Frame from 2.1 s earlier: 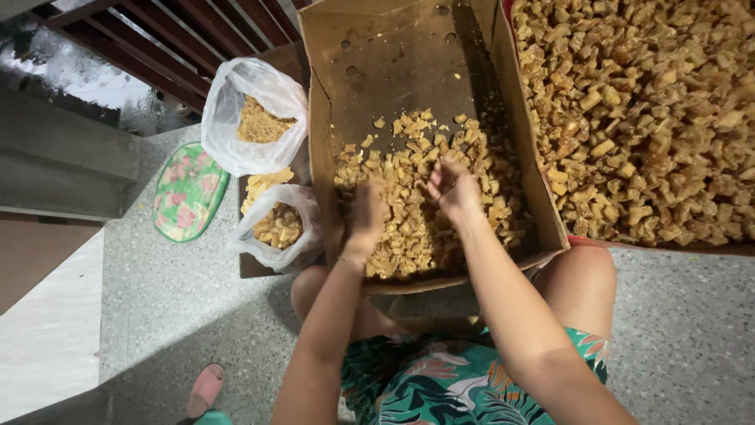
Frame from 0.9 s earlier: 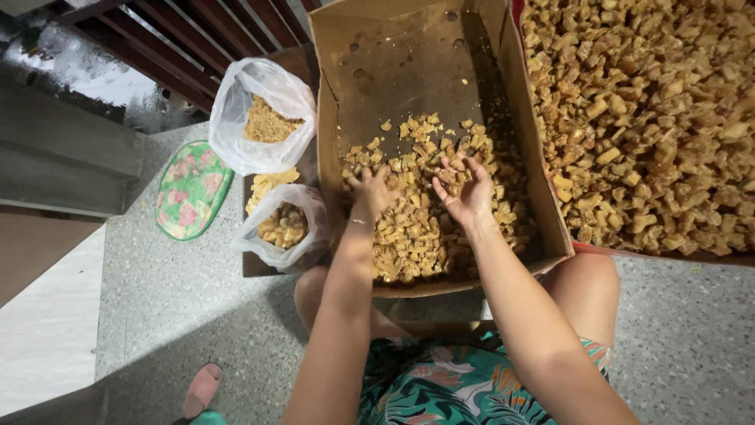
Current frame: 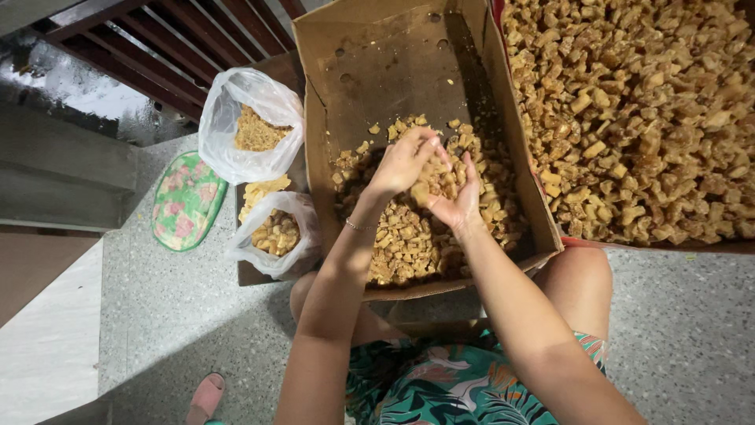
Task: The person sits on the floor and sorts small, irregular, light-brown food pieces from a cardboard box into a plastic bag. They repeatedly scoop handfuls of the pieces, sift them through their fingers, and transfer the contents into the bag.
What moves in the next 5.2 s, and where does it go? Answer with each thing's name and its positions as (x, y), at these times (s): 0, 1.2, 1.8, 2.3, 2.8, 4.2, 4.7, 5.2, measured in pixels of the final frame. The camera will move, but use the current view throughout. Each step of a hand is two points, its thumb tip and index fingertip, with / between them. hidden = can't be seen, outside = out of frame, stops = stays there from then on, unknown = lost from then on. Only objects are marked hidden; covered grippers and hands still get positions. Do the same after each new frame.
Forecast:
handful of light-brown food pieces: (442, 178) (453, 171) (451, 178) (456, 177) (454, 175) (445, 174) (466, 157) hidden
left hand: (433, 142)/(436, 143) (406, 218)/(405, 205) (423, 165)/(441, 156) (441, 191)/(450, 179) (416, 169)/(435, 158) (356, 185)/(363, 189) (404, 225)/(368, 191) (386, 200)/(374, 188)
right hand: (469, 154)/(432, 149) (487, 152)/(461, 141) (478, 152)/(450, 145) (474, 155)/(447, 143) (475, 153)/(448, 143) (467, 152)/(447, 145) (497, 131)/(479, 129) (698, 45)/(736, 26)

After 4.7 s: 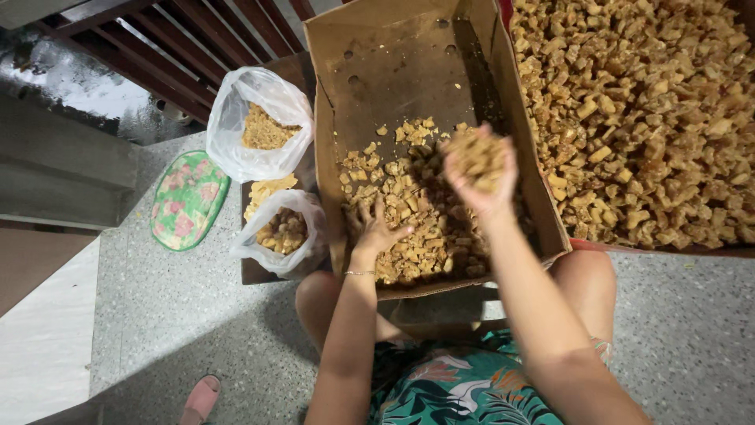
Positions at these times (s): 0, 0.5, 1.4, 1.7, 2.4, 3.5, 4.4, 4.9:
handful of light-brown food pieces: hidden hidden hidden hidden hidden (450, 178) (471, 182) (446, 177)
left hand: (410, 225)/(375, 191) (393, 199)/(381, 188) (430, 182)/(423, 165) (429, 181)/(426, 166) (414, 170)/(425, 169) (271, 239)/(256, 232) (416, 233)/(400, 191) (434, 175)/(433, 162)
right hand: (508, 133)/(491, 130) (703, 57)/(739, 40) (438, 172)/(422, 171) (438, 175)/(427, 171) (441, 173)/(429, 167) (456, 161)/(448, 153) (485, 162)/(477, 161) (478, 153)/(452, 156)

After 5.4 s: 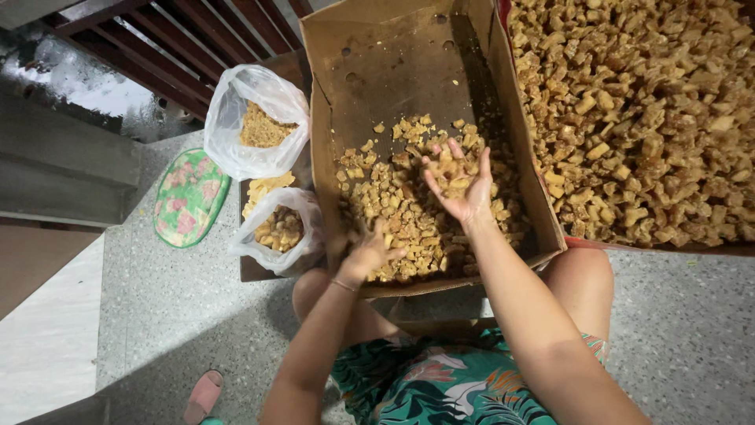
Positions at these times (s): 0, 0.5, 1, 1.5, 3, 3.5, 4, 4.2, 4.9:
handful of light-brown food pieces: (453, 172) (459, 167) (458, 170) (489, 144) hidden hidden hidden hidden hidden
left hand: (410, 246)/(392, 211) (408, 165)/(411, 175) (461, 138)/(465, 144) (405, 171)/(409, 166) (428, 239)/(422, 180) (429, 205)/(445, 185) (302, 200)/(304, 198) (282, 218)/(272, 216) (436, 233)/(435, 186)
right hand: (486, 149)/(450, 138) (495, 150)/(462, 133) (486, 147)/(454, 137) (507, 115)/(502, 125) (478, 238)/(480, 190) (466, 228)/(468, 192) (462, 225)/(463, 189) (459, 225)/(460, 186) (453, 226)/(444, 185)

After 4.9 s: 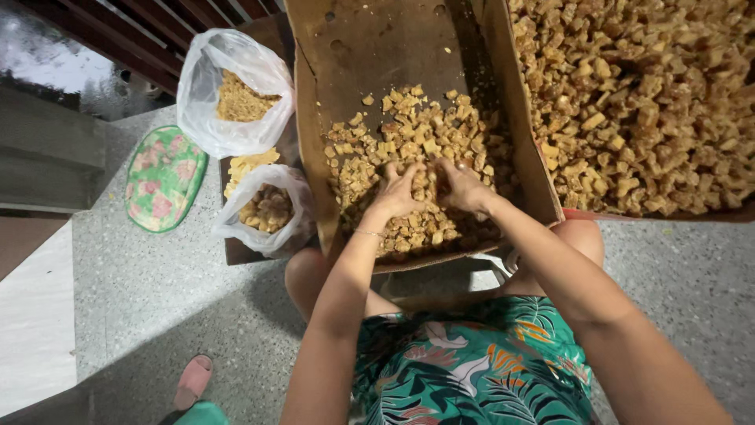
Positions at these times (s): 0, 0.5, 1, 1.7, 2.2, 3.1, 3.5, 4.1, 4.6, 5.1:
handful of light-brown food pieces: hidden (436, 139) (455, 152) (471, 143) (459, 145) (618, 22) hidden hidden hidden hidden
handful of light-brown food pieces: hidden hidden hidden hidden hidden hidden hidden hidden (452, 153) (478, 135)
left hand: (428, 214)/(425, 165) (440, 130)/(436, 113) (435, 153)/(473, 129) (417, 196)/(411, 176) (433, 129)/(439, 124) (380, 158)/(377, 151) (422, 156)/(395, 120) (403, 179)/(397, 160) (445, 120)/(449, 117) (476, 153)/(476, 121)
right hand: (445, 206)/(434, 164) (454, 113)/(430, 112) (476, 127)/(435, 120) (503, 128)/(481, 107) (490, 127)/(457, 109) outside outside (468, 135)/(464, 134) (474, 121)/(442, 118) (523, 115)/(490, 94)

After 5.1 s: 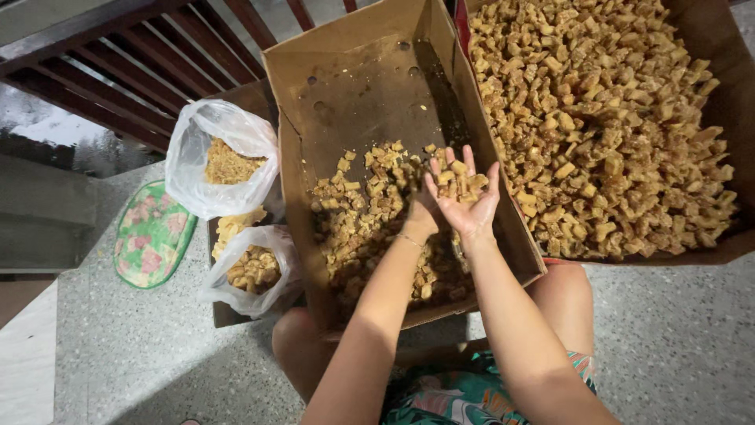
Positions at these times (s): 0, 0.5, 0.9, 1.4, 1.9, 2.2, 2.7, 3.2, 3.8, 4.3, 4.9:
handful of light-brown food pieces: (459, 182) (462, 182) (455, 183) (441, 190) (442, 186) (465, 173) (445, 181) (445, 184) hidden hidden hidden
left hand: (459, 197)/(457, 167) (375, 199)/(364, 188) (405, 233)/(388, 204) (424, 184)/(426, 169) (395, 163)/(400, 153) (350, 193)/(350, 186) (426, 160)/(425, 147) (427, 180)/(422, 147) (373, 200)/(371, 200) (244, 200)/(245, 199) (301, 189)/(280, 187)
right hand: (499, 163)/(467, 144) (494, 165)/(470, 148) (487, 166)/(459, 152) (477, 171)/(437, 160) (466, 166)/(441, 165) (489, 146)/(467, 155) (461, 142)/(441, 160) (468, 160)/(449, 164) (647, 48)/(671, 32) (458, 177)/(464, 161) (466, 179)/(470, 149)

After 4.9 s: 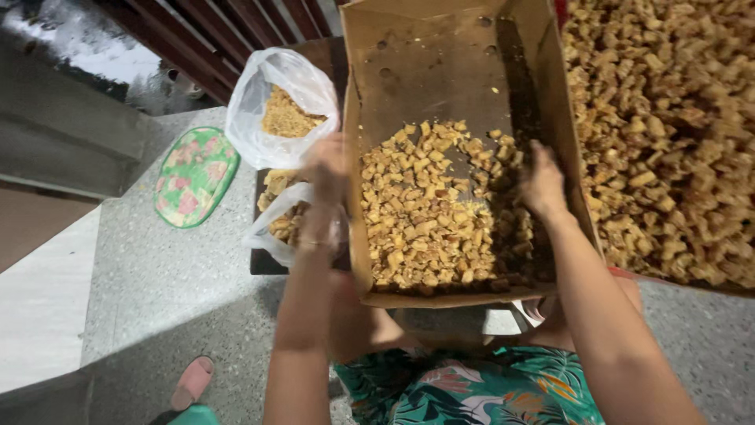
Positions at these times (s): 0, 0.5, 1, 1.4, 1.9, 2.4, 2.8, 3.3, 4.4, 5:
handful of light-brown food pieces: hidden hidden (480, 181) (487, 179) (499, 175) (498, 176) (491, 174) (495, 177) (640, 111) hidden
left hand: (356, 152)/(335, 146) (432, 264)/(430, 216) (447, 183)/(443, 164) (469, 151)/(470, 139) (470, 280)/(467, 266) (448, 168)/(442, 174) (486, 148)/(482, 138) (473, 208)/(476, 190) (425, 243)/(401, 193) (426, 192)/(424, 179)
right hand: (522, 171)/(534, 141) (482, 208)/(472, 193) (507, 163)/(480, 159) (519, 159)/(487, 149) (529, 162)/(505, 143) (526, 162)/(499, 146) (523, 160)/(483, 151) (524, 159)/(498, 147) (700, 84)/(661, 85) (518, 144)/(511, 149)

